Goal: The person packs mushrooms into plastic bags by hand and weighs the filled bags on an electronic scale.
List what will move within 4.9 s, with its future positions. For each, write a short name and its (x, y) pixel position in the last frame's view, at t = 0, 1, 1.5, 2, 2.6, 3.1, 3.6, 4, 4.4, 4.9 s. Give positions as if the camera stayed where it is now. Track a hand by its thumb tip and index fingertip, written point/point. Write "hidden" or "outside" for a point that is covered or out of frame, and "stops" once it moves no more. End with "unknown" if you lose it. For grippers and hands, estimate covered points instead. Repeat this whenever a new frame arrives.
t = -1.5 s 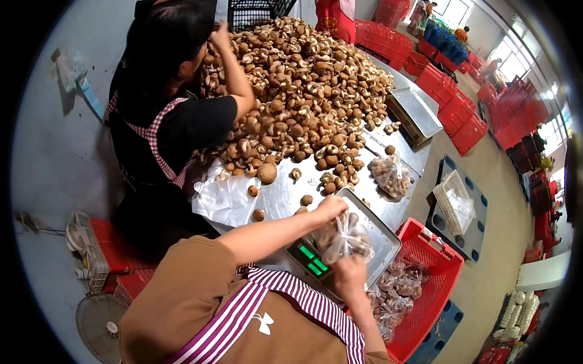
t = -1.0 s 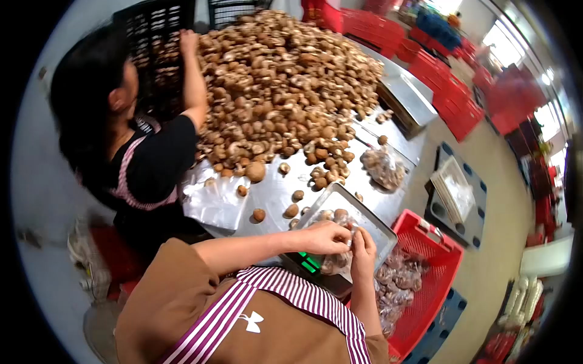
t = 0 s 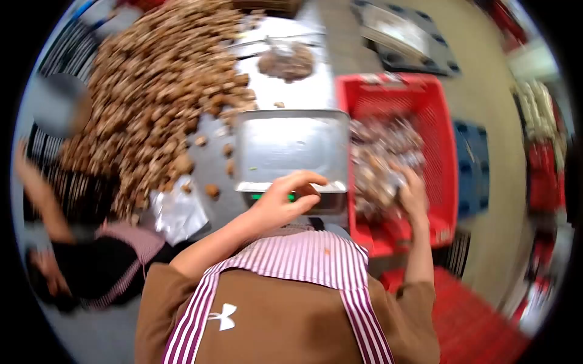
left hand: (314, 200)/(322, 186) (154, 208)/(149, 208) (140, 200)/(136, 203) (131, 195)/(125, 202) (126, 194)/(121, 204) (127, 191)/(121, 202) (129, 190)/(122, 201) (121, 185)/(112, 193) (113, 169)/(108, 170) (111, 169)/(108, 156)
right hand: (402, 181)/(392, 167) (326, 146)/(323, 143) (249, 147)/(246, 144) (219, 165)/(217, 162) (207, 172)/(205, 169) (205, 174)/(204, 172) (200, 175)/(198, 174) (203, 177)/(201, 175) (197, 177)/(194, 174) (192, 173)/(189, 171)

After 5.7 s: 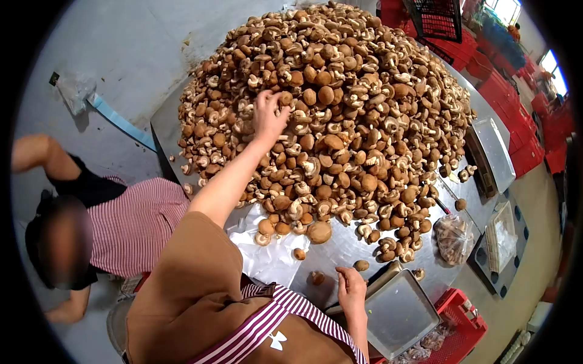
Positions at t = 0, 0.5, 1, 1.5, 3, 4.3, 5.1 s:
handful of brown mushrooms: hidden (310, 97) (353, 150) (358, 261) (345, 272) (331, 279) (332, 286)
left hand: (288, 108)/(278, 94) (316, 114)/(318, 101) (352, 167)/(355, 160) (363, 98)/(356, 80) (359, 168)/(374, 156) (334, 123)/(331, 111) (370, 205)/(377, 188)
right hand: (341, 276)/(340, 270) (333, 270)/(332, 265) (351, 253)/(346, 245) (366, 243)/(357, 242) (358, 265)/(346, 256) (344, 273)/(338, 266) (341, 272)/(332, 270)

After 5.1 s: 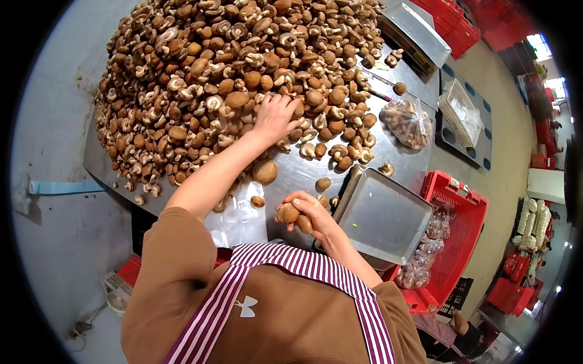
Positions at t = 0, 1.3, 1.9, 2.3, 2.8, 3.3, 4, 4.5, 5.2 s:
handful of brown mushrooms: (295, 217) (284, 245) (211, 278) hidden hidden hidden hidden hidden hidden
handful of brown mushrooms: hidden hidden hidden hidden (209, 200) (221, 199) (282, 209) (289, 214) (291, 162)
left hand: (296, 121)/(296, 102) (254, 235)/(279, 232) (201, 269)/(214, 268) (210, 292)/(205, 294) (214, 212)/(210, 209) (207, 200)/(217, 194) (232, 115)/(219, 101) (250, 96)/(250, 82) (289, 152)/(291, 131)
right hand: (295, 199)/(287, 201) (291, 227)/(284, 228) (244, 253)/(240, 241) (260, 251)/(257, 241) (271, 241)/(267, 234) (260, 222)/(256, 214) (279, 197)/(275, 193) (290, 194)/(284, 202) (299, 139)/(288, 134)

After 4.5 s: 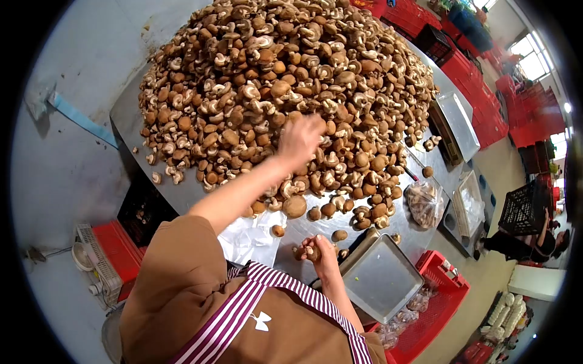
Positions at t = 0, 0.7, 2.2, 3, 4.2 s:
handful of brown mushrooms: (310, 252) (335, 210) (334, 238) (334, 238) (351, 219)
left hand: (318, 138)/(323, 126) (340, 201)/(347, 185) (362, 120)/(367, 97) (354, 71)/(349, 54) (355, 214)/(371, 205)
right hand: (318, 236)/(310, 240) (350, 193)/(337, 184) (342, 226)/(333, 218) (342, 227)/(333, 220) (367, 211)/(348, 202)

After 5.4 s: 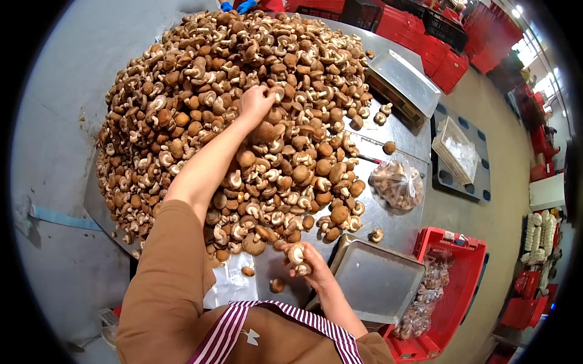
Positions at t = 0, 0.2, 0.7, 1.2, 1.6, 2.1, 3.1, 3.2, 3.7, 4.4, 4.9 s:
handful of brown mushrooms: (298, 258) (300, 262) (291, 267) (297, 264) (294, 264) (301, 269) (306, 278) (305, 275) (269, 306) hidden hidden
a few brown mushrooms: (272, 94) (257, 102) (269, 114) (260, 121) (275, 124) (275, 121) (277, 120) (277, 120) (228, 313) hidden hidden
left hand: (275, 94)/(266, 92) (251, 104)/(258, 95) (272, 109)/(267, 99) (264, 128)/(264, 112) (279, 126)/(274, 117) (282, 126)/(275, 115) (280, 121)/(281, 116) (280, 118)/(277, 113) (224, 306)/(227, 299) outside (191, 328)/(188, 323)
right hand: (306, 249)/(293, 246) (309, 250)/(294, 248) (300, 258)/(286, 255) (305, 253)/(291, 250) (302, 253)/(288, 250) (310, 258)/(296, 254) (317, 267)/(300, 262) (316, 264)/(299, 259) (271, 293)/(258, 292) outside/(212, 357) (249, 347)/(245, 342)

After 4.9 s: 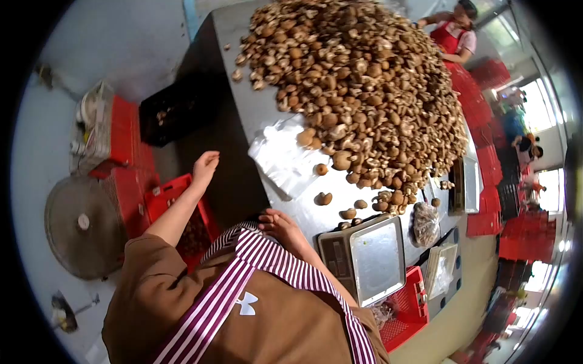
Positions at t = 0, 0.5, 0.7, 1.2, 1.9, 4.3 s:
left hand: (216, 160)/(217, 155) (350, 77)/(348, 69) (366, 78)/(362, 61) (371, 135)/(374, 119) (329, 112)/(320, 97) (307, 134)/(310, 130)
right hand: (275, 215)/(267, 211) (346, 175)/(342, 170) (387, 126)/(391, 124) (381, 118)/(390, 109) (381, 112)/(393, 103) unknown

